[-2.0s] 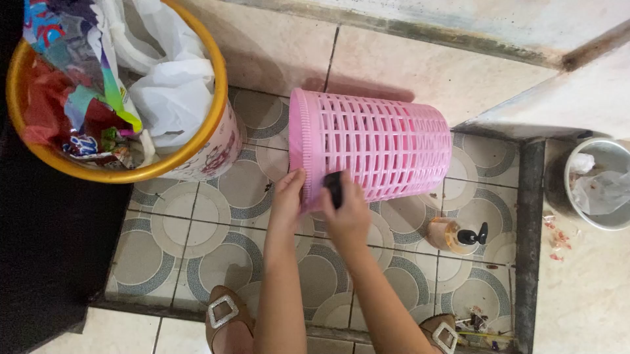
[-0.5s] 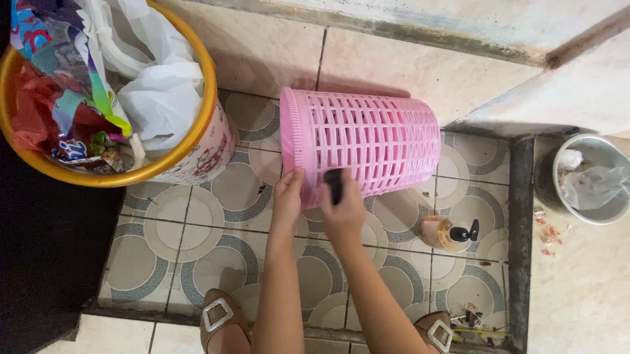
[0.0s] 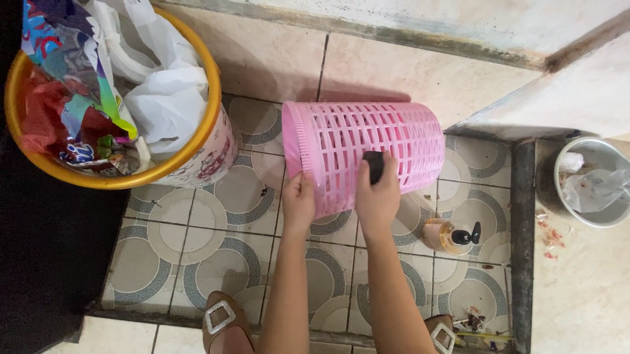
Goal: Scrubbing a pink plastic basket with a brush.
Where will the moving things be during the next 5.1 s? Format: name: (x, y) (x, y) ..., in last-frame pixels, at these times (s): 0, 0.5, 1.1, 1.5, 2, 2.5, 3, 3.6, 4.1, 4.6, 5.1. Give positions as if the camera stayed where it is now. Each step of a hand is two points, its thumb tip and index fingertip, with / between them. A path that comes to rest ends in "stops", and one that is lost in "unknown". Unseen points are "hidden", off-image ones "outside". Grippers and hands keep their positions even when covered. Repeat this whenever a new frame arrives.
black scrub brush: (374, 169) (356, 163) (327, 154) (347, 151) (345, 153) (334, 154) (340, 154) (382, 157) (351, 171) (312, 183) (349, 174)
left hand: (308, 173)/(315, 170) (305, 170)/(308, 157) (306, 171)/(300, 148) (308, 175)/(303, 151) (310, 181)/(303, 154) (314, 195)/(303, 154) (316, 193)/(303, 152) (309, 177)/(307, 155) (307, 170)/(314, 165) (293, 171)/(304, 164) (301, 171)/(314, 172)
right hand: (365, 163)/(384, 153) (347, 156)/(364, 144) (311, 154)/(329, 139) (333, 148)/(352, 139) (332, 151)/(351, 143) (320, 153)/(340, 144) (327, 151)/(345, 141) (370, 153)/(387, 144) (340, 169)/(360, 152) (301, 185)/(323, 160) (337, 170)/(361, 153)

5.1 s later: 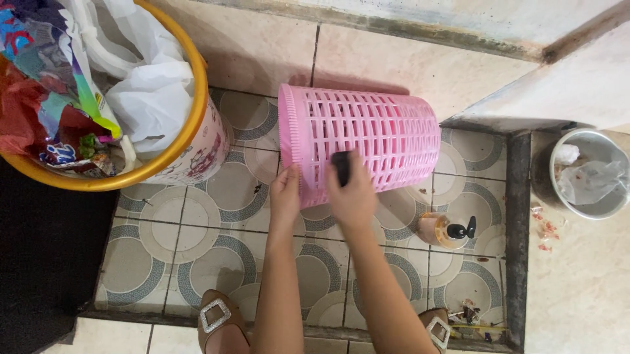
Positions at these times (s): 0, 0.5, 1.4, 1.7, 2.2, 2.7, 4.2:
pink plastic basket: (358, 142) (360, 140) (350, 149) (349, 148) (350, 146) (352, 154) (350, 148)
black scrub brush: (342, 169) (341, 173) (324, 176) (333, 172) (312, 182) (361, 169) (321, 160)
right hand: (329, 165)/(354, 148) (328, 172)/(352, 152) (316, 175)/(337, 155) (321, 172)/(343, 151) (300, 184)/(324, 159) (348, 166)/(372, 151) (311, 158)/(330, 138)

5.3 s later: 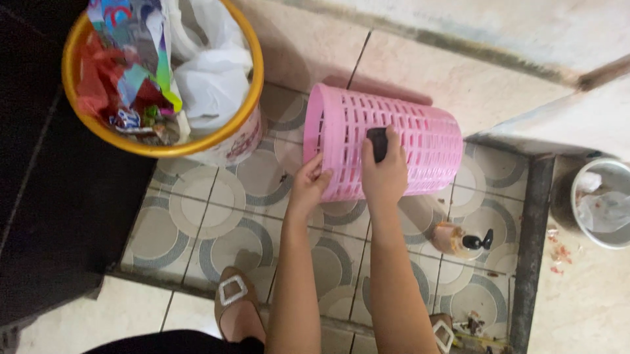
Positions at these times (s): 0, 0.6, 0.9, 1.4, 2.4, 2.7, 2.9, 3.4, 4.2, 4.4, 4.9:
pink plastic basket: (382, 147) (396, 158) (397, 157) (399, 157) (393, 160) (387, 161) (388, 160) (388, 158) (382, 160) (362, 154) (351, 150)
black scrub brush: (378, 146) (386, 150) (388, 147) (389, 154) (378, 157) (393, 155) (396, 157) (388, 153) (432, 167) (420, 167) (414, 174)
left hand: (331, 171)/(329, 151) (343, 158)/(339, 142) (349, 172)/(349, 160) (344, 158)/(348, 159) (339, 141)/(337, 159) (332, 136)/(328, 148) (333, 140)/(319, 136) (362, 153)/(345, 134) (361, 165)/(351, 140) (346, 160)/(346, 144) (340, 153)/(334, 142)
right hand: (366, 142)/(391, 127) (374, 146)/(399, 131) (377, 142)/(403, 127) (378, 148)/(406, 134) (369, 152)/(397, 138) (384, 150)/(414, 136) (387, 151)/(415, 139) (376, 150)/(405, 134) (422, 159)/(448, 153) (411, 160)/(433, 155) (410, 160)/(424, 168)

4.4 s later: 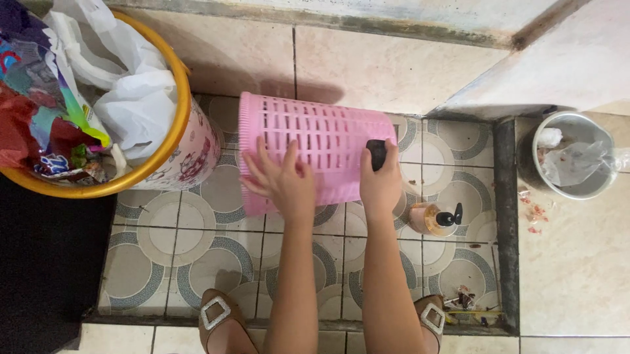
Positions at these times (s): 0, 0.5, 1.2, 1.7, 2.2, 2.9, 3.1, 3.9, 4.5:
pink plastic basket: (318, 153) (306, 151) (305, 155) (306, 157) (304, 160) (306, 164) (304, 164) (303, 168) (302, 172)
black scrub brush: (376, 156) (374, 163) (378, 155) (387, 153) (387, 155) (371, 156) (347, 153) (381, 148) (385, 153)
left hand: (303, 162)/(300, 146) (296, 156)/(289, 147) (323, 152)/(288, 135) (318, 153)/(290, 146) (315, 157)/(290, 148) (329, 153)/(301, 144) (324, 148)/(297, 144) (315, 155)/(294, 144) (315, 154)/(286, 143)
right hand: (366, 151)/(387, 142) (367, 151)/(384, 156) (367, 149)/(396, 143) (374, 148)/(400, 145) (375, 149)/(402, 143) (359, 151)/(386, 144) (334, 152)/(362, 139) (368, 143)/(395, 138) (372, 147)/(396, 144)

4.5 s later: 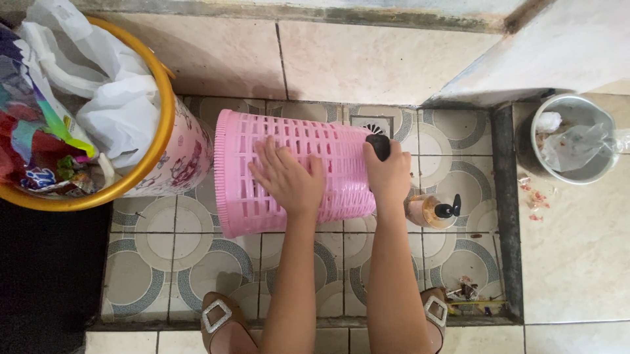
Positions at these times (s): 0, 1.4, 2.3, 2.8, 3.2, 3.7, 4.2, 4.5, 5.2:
black scrub brush: (379, 150) (391, 155) (380, 153) (382, 153) (384, 157) (388, 159) (377, 160) (379, 163) (373, 162)
left hand: (307, 154)/(276, 145) (311, 159)/(292, 157) (312, 160)/(292, 151) (311, 163)/(297, 147) (310, 160)/(303, 145) (312, 168)/(308, 156) (321, 167)/(309, 155) (318, 160)/(288, 134) (308, 157)/(292, 154)
right hand: (365, 145)/(390, 141) (378, 149)/(403, 145) (366, 149)/(394, 145) (368, 147)/(391, 141) (369, 152)/(398, 146) (375, 153)/(401, 146) (366, 151)/(388, 146) (368, 153)/(389, 149) (363, 151)/(382, 147)

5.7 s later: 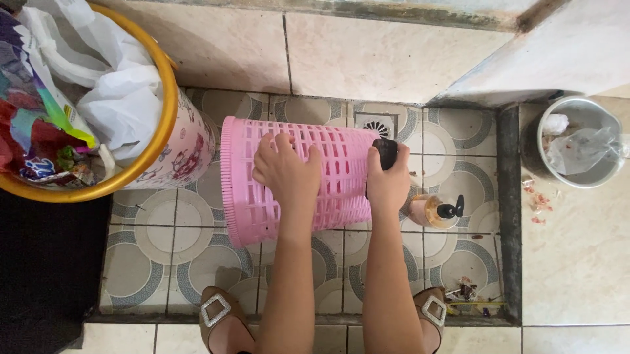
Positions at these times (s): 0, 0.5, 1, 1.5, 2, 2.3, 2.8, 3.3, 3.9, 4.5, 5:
pink plastic basket: (300, 179) (299, 181) (310, 146) (302, 155) (303, 157) (304, 162) (301, 168) (298, 174) (300, 181) stops
black scrub brush: (383, 159) (363, 159) (377, 164) (384, 173) (391, 166) (397, 167) (353, 157) (370, 157) (394, 182) (403, 191) (390, 156)
left hand: (314, 148)/(292, 141) (272, 156)/(225, 137) (279, 156)/(224, 153) (264, 164)/(248, 136) (324, 149)/(308, 151) (324, 161)/(315, 157) (331, 150)/(313, 134) (328, 152)/(309, 146) (354, 156)/(323, 131) (358, 156)/(328, 133) (356, 157)/(327, 136)
right hand: (372, 149)/(394, 146) (351, 150)/(375, 142) (368, 153)/(386, 150) (377, 157)/(393, 156) (387, 149)/(402, 147) (395, 149)/(409, 149) (348, 152)/(374, 141) (364, 154)/(378, 153) (390, 160)/(392, 160) (393, 168)/(388, 171) (386, 140)/(395, 137)

